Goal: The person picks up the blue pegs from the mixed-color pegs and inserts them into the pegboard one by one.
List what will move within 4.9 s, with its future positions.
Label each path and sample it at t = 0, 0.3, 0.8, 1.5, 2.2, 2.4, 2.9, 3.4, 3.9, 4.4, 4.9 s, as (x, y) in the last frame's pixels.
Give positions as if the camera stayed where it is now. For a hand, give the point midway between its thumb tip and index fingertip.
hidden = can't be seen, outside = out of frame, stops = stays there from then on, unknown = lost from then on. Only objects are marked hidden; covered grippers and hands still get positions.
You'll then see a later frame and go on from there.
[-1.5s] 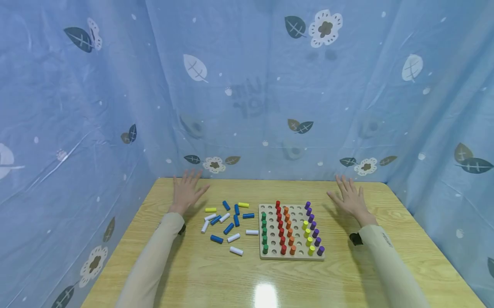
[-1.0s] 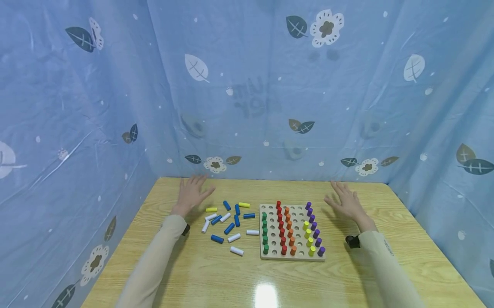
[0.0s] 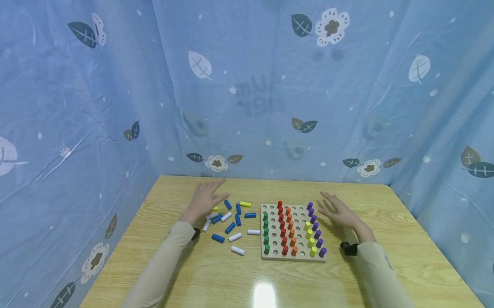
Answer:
blue peg: (250, 216) (250, 216) (250, 216) (250, 216) (250, 216) (250, 216) (251, 215) (252, 216) (255, 211) (259, 207) (262, 205)
left hand: (227, 187) (231, 190) (239, 196) (250, 204) (256, 213) (257, 213) (257, 217) (256, 218) (260, 214) (263, 210) (266, 208)
right hand: (323, 203) (321, 207) (320, 212) (319, 217) stops

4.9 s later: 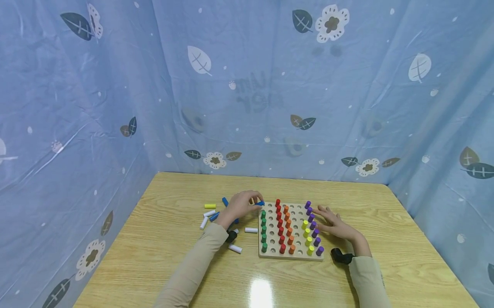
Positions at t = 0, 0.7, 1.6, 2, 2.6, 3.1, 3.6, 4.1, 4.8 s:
blue peg: (260, 203) (264, 201) (269, 198) (270, 200) stops
left hand: (264, 206) (267, 203) (271, 202) (272, 203) (273, 204) (272, 204) (268, 201) (259, 199) (251, 200)

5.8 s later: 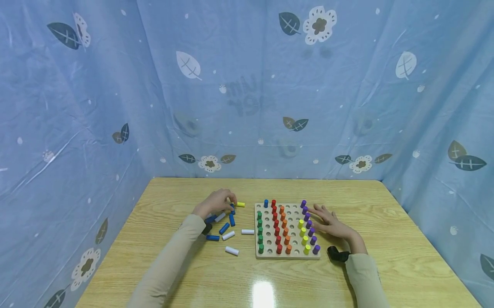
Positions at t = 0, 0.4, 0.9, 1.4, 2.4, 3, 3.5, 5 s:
blue peg: (233, 210) (233, 209) (234, 209) (236, 210) (240, 203) (248, 201) (254, 197) (264, 202)
blue peg: (213, 238) (213, 238) (213, 238) (213, 238) (211, 249) (210, 257) (211, 263) (211, 283)
left hand: (236, 208) (234, 210) (236, 212) (238, 213) (242, 207) (249, 204) (256, 202) (267, 206)

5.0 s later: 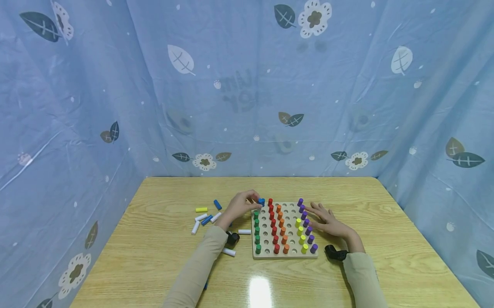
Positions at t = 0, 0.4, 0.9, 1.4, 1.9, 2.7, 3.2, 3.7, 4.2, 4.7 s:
blue peg: (206, 285) (204, 292) (202, 299) (200, 305) hidden hidden outside stops
left hand: (263, 204) (264, 206) (265, 209) (265, 209) (265, 209) (265, 209) (265, 211) (262, 208) (258, 206) (252, 207)

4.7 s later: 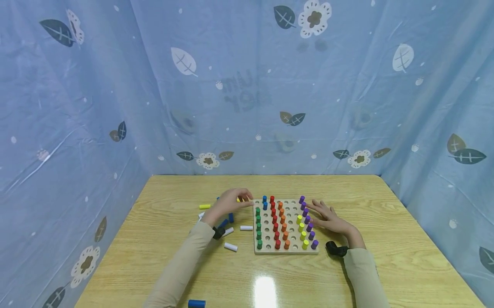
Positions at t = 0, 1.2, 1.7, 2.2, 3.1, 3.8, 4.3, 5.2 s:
blue peg: (197, 304) (197, 304) (197, 304) (197, 304) (197, 304) (197, 304) (198, 302) (219, 290)
left hand: (254, 203) (239, 219) (229, 231) (223, 240) (217, 276) (210, 302) (204, 307) (222, 297)

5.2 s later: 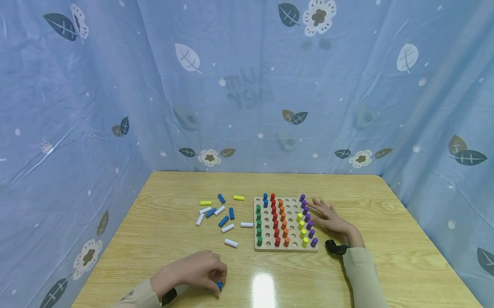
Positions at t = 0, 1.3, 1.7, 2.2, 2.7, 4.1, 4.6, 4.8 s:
blue peg: (218, 285) (237, 257) (238, 251) (242, 240) (247, 228) (258, 212) (264, 211) (265, 209)
left hand: (221, 292) (237, 264) (240, 256) (244, 245) (249, 233) (262, 216) (267, 214) (268, 212)

